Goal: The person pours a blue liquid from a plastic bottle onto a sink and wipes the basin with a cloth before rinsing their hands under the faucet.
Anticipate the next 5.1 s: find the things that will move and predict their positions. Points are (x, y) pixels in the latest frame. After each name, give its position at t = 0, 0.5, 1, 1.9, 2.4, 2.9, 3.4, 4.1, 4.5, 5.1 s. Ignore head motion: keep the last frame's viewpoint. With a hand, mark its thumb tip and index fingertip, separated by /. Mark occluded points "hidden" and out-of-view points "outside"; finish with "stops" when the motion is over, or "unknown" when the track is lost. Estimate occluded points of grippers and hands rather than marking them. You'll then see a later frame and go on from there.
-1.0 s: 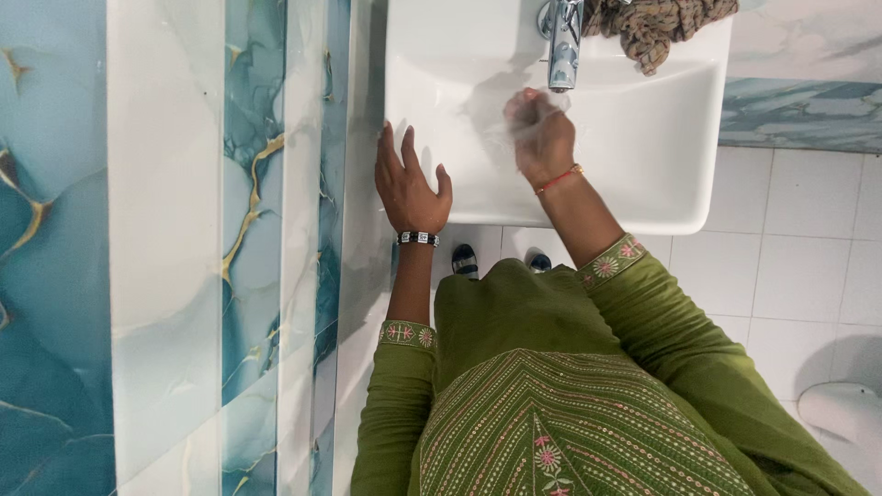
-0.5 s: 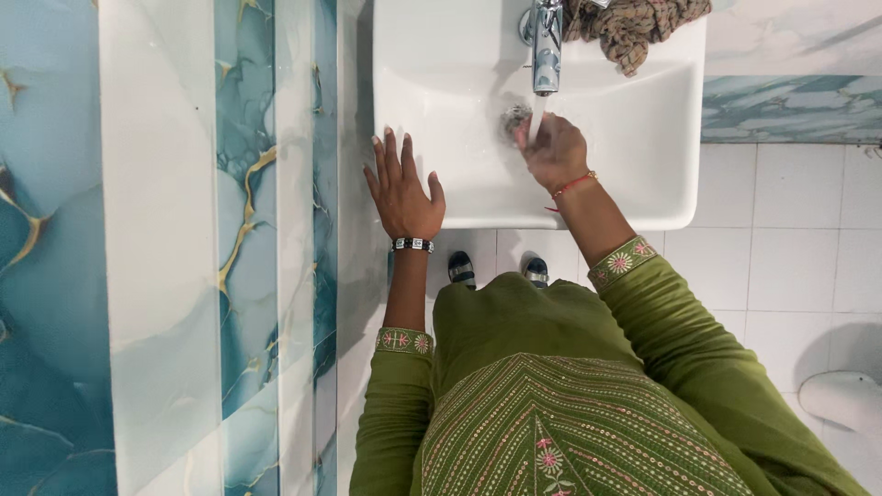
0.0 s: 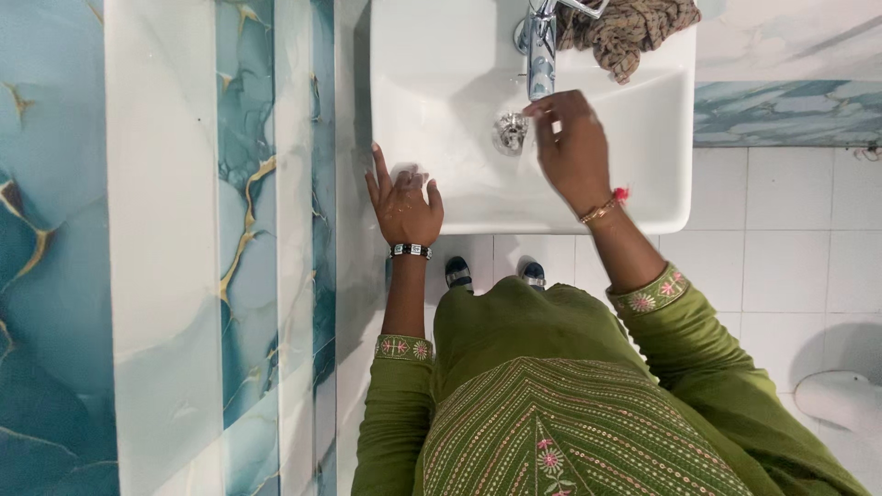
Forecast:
chrome faucet lever handle: (582, 6) (582, 6) outside (561, 15) stops
left hand: (430, 181)/(421, 174) (433, 178)/(421, 175) (434, 178)/(421, 177) (436, 177)/(423, 171) (442, 179)/(432, 170) (641, 235)/(639, 211) (631, 219)/(632, 216) (630, 212)/(627, 203) (605, 215)/(616, 196) (597, 207)/(572, 182)
right hand: (543, 120)/(531, 117) (527, 117)/(528, 114) (577, 51)/(581, 44) (575, 169)/(570, 162) (648, 171)/(629, 158) (722, 92)/(661, 91) (705, 103)/(685, 103) (608, 105)/(597, 109) (593, 100)/(585, 105) (575, 107)/(568, 112)

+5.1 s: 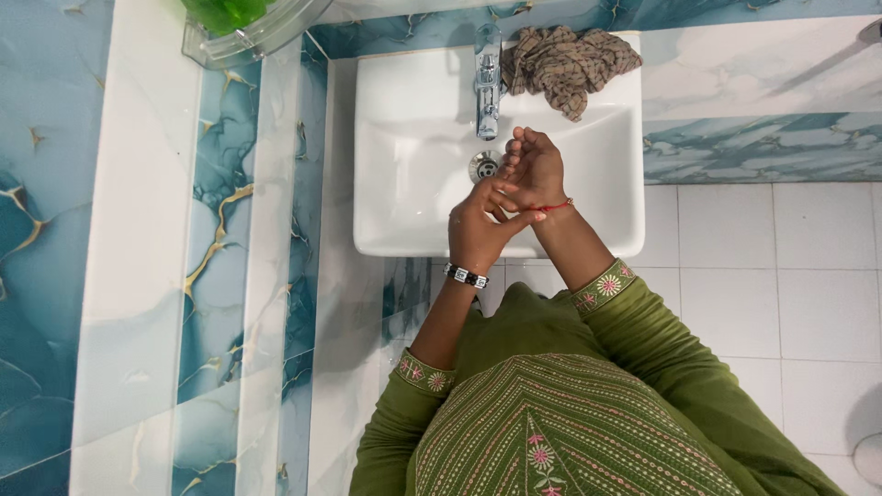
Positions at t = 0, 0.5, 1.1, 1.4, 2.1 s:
left hand: (536, 214)/(514, 192) (533, 221)/(524, 205) (532, 224)/(523, 221) (482, 230)/(470, 236) (385, 261)/(382, 256)
right hand: (527, 130)/(519, 134) (532, 125)/(527, 129) (525, 132)/(518, 136) (543, 120)/(531, 135) (671, 176)/(678, 166)

